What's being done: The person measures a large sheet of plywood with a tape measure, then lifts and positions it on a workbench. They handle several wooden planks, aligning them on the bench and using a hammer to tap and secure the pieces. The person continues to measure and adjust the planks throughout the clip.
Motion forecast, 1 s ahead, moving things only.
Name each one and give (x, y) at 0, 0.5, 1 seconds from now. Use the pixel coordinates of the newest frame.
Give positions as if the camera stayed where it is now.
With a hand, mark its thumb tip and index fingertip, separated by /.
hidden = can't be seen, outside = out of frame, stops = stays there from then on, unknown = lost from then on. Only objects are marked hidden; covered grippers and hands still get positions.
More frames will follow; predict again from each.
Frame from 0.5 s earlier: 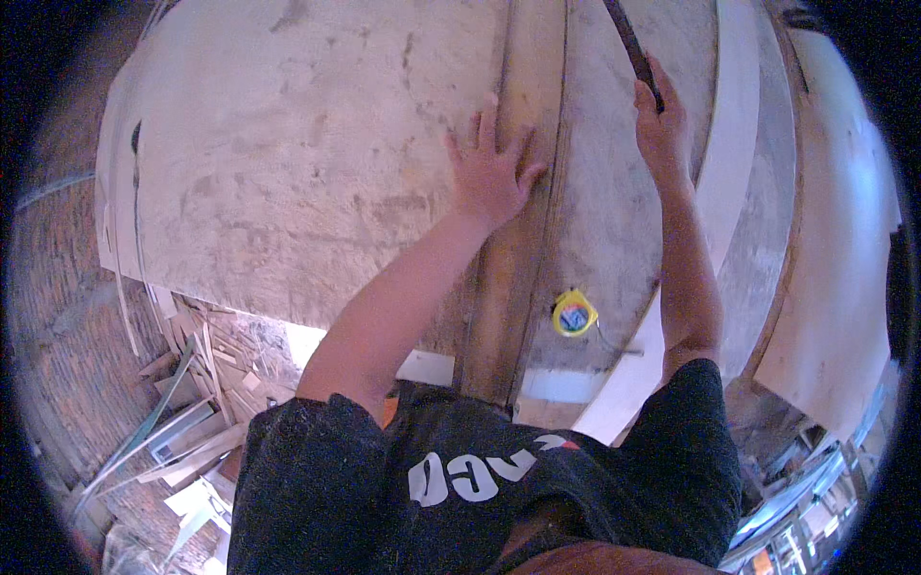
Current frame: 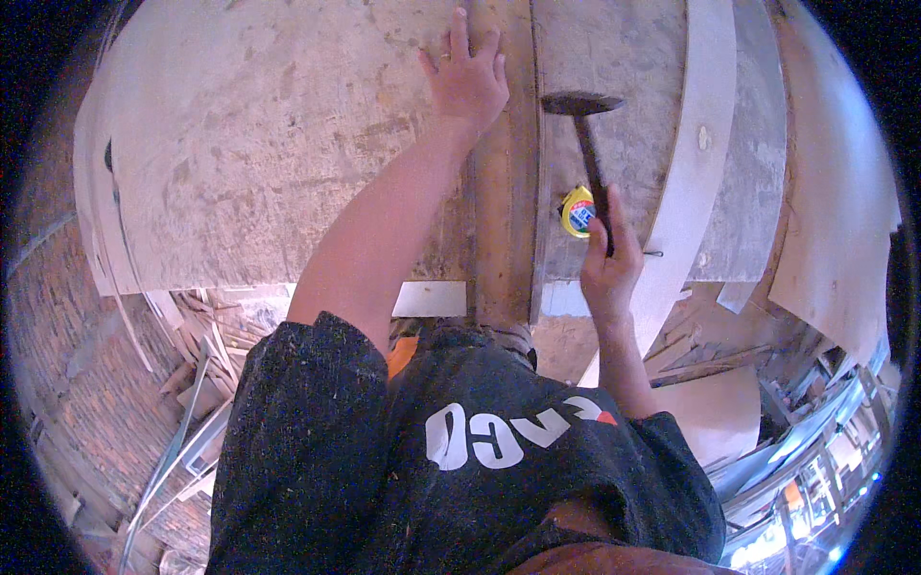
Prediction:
dark metal hammer: (590, 158) (574, 197) (589, 209)
right hand: (602, 221)/(614, 187) (577, 264)/(593, 228) (577, 273)/(598, 243)

